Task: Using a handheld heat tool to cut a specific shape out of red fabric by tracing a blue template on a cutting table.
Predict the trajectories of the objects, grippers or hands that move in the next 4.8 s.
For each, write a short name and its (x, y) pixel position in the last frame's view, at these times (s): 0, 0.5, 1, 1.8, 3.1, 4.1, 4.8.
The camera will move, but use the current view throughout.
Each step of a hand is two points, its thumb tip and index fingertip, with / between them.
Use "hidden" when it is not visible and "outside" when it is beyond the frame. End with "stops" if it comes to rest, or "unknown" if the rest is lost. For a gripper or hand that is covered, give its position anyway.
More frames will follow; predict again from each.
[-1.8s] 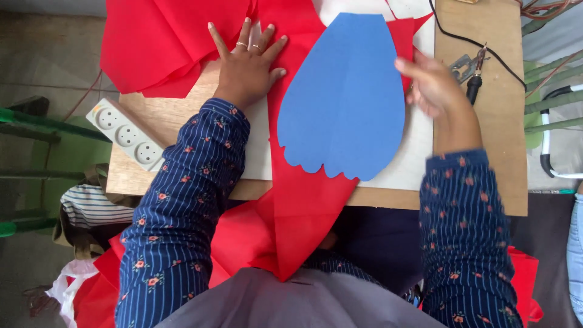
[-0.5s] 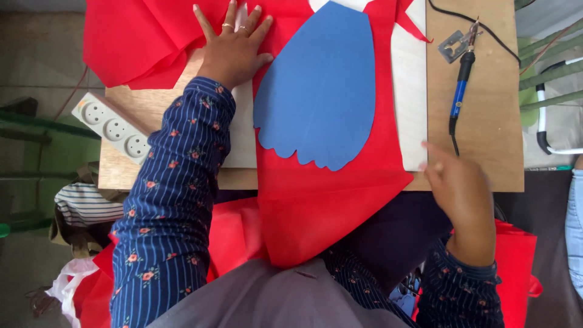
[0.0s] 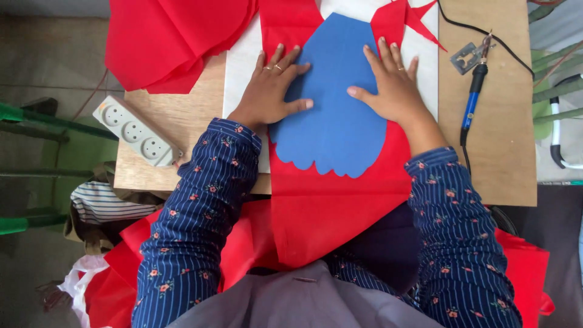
blue scalloped template: (332, 98) (342, 110) stops
red fabric sheet: (332, 180) (335, 190) (334, 193) (330, 198) stops
left hand: (313, 99)/(309, 63) (309, 86)/(303, 46) (341, 71)/(333, 33) (350, 88)/(336, 32) (354, 114)/(352, 72) (356, 110)/(351, 72) (358, 110)/(352, 72)
right hand: (351, 87)/(368, 45) (358, 99)/(366, 52) (345, 95)/(358, 50) (357, 64)/(364, 29) (387, 218)/(410, 206) (407, 161)/(422, 147) (390, 108)/(396, 107)

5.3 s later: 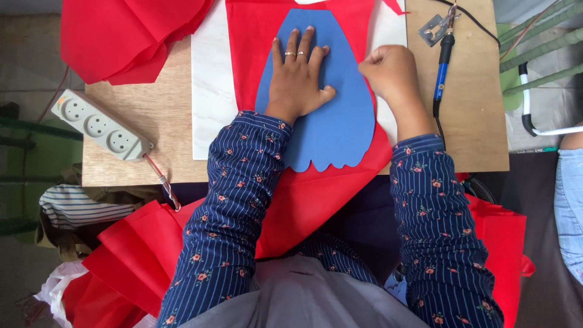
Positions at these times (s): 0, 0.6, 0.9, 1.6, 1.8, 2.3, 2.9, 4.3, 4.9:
left hand: (333, 86)/(324, 48) (336, 86)/(325, 47) (335, 85)/(325, 46) (343, 81)/(348, 49) (344, 82)/(349, 51) (344, 83)/(349, 51) (345, 82)/(348, 51) (345, 96)/(339, 51) (330, 106)/(333, 58)
right hand: (361, 66)/(362, 71) (359, 45)/(363, 32) (351, 30)/(362, 18) outside (366, 7)/outside (340, 126)/(350, 80) (357, 80)/(365, 49) (333, 39)/(329, 7) (308, 38)/outside

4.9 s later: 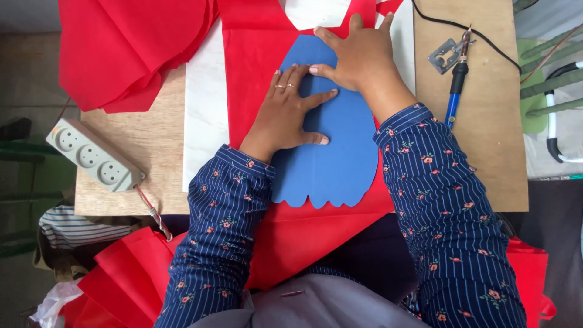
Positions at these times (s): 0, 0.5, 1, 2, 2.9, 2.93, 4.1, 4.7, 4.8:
blue scalloped template: (321, 124) (337, 116) stops
left hand: (330, 139)/(334, 90) (351, 131)/(336, 75) (334, 98)/(323, 61) (341, 91)/(323, 49) (340, 90)/(322, 49) (340, 90)/(322, 49) (341, 91)/(321, 49) (343, 92)/(323, 49) (345, 92)/(327, 52)
right hand: (309, 67)/(318, 24) (341, 67)/(348, 26) (344, 72)/(345, 37) (338, 76)/(343, 36) (337, 75)/(344, 35) (337, 75)/(344, 35) (338, 73)/(343, 34) (339, 73)/(344, 34) (346, 67)/(348, 34)

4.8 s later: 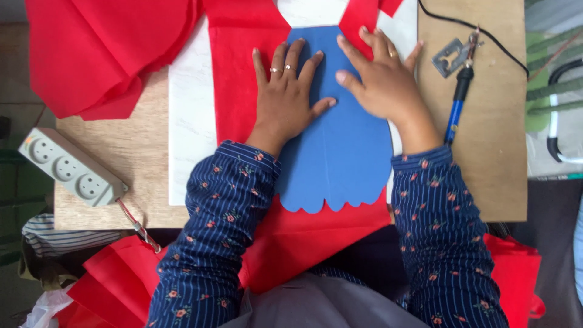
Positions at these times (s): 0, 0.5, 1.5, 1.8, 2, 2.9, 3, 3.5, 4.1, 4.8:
blue scalloped template: (328, 122) (325, 122) (315, 119) (315, 122) (314, 124) (315, 132) stops
left hand: (338, 99)/(320, 53) (331, 104)/(337, 77) (352, 139)/(339, 85) (353, 142)/(338, 87) (353, 143)/(338, 87) (334, 113)/(323, 77) (327, 103)/(322, 72) (333, 92)/(323, 51) (337, 87)/(323, 49) (337, 88)/(321, 49)
right hand: (341, 72)/(343, 34) (381, 189)/(392, 195) (376, 207)/(378, 192) (378, 208)/(382, 189) (382, 204)/(384, 187) (348, 116)/(351, 79) (348, 116)/(351, 79) (348, 117)/(351, 79) (344, 120)/(360, 77) (344, 119)/(360, 75)

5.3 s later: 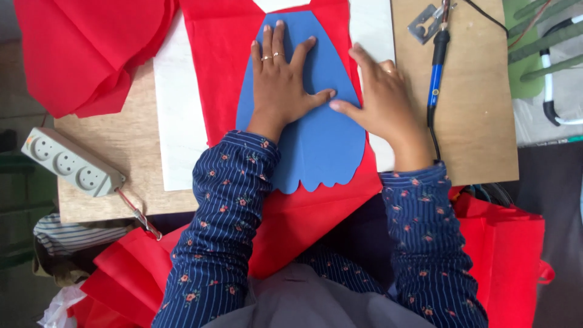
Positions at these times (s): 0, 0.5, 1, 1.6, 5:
blue scalloped template: (301, 105) (300, 106) (300, 106) (299, 101) (289, 80)
red fabric sheet: (299, 200) (298, 201) (298, 200) (299, 200) (297, 177)
left hand: (337, 93)/(311, 41) (343, 108)/(309, 38) (344, 108)/(327, 63) (333, 102)/(331, 74) (330, 89)/(323, 48)
right hand: (334, 105)/(351, 55) (352, 165)/(358, 148) (358, 173)/(365, 166) (375, 171)/(374, 161) (318, 29)/(310, 12)

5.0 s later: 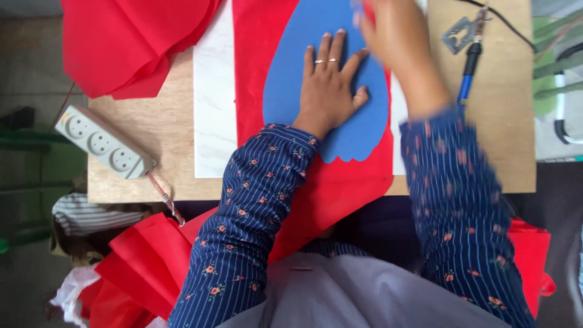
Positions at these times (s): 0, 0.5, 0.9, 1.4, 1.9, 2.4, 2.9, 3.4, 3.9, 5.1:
blue soldering iron: (470, 66) (470, 66) (469, 67) (484, 70) (485, 69) (534, 65) (563, 88) (517, 71) (469, 32) outside
left hand: (366, 89)/(364, 49) (371, 103)/(364, 61) (370, 100)/(373, 88) (369, 133)/(369, 106) (367, 132)/(367, 107) (365, 132)/(367, 109) (361, 126)/(364, 99) (352, 108)/(352, 56) (355, 66)/(347, 30) (357, 47)/(345, 3)
right hand: (365, 30)/(359, 14) (476, 132)/(480, 134) (456, 96)/(475, 100) (485, 101)/(489, 92) (483, 95)/(491, 102) (545, 89)/(540, 81) outside (519, 75)/(532, 71) (474, 41)/(487, 24) outside

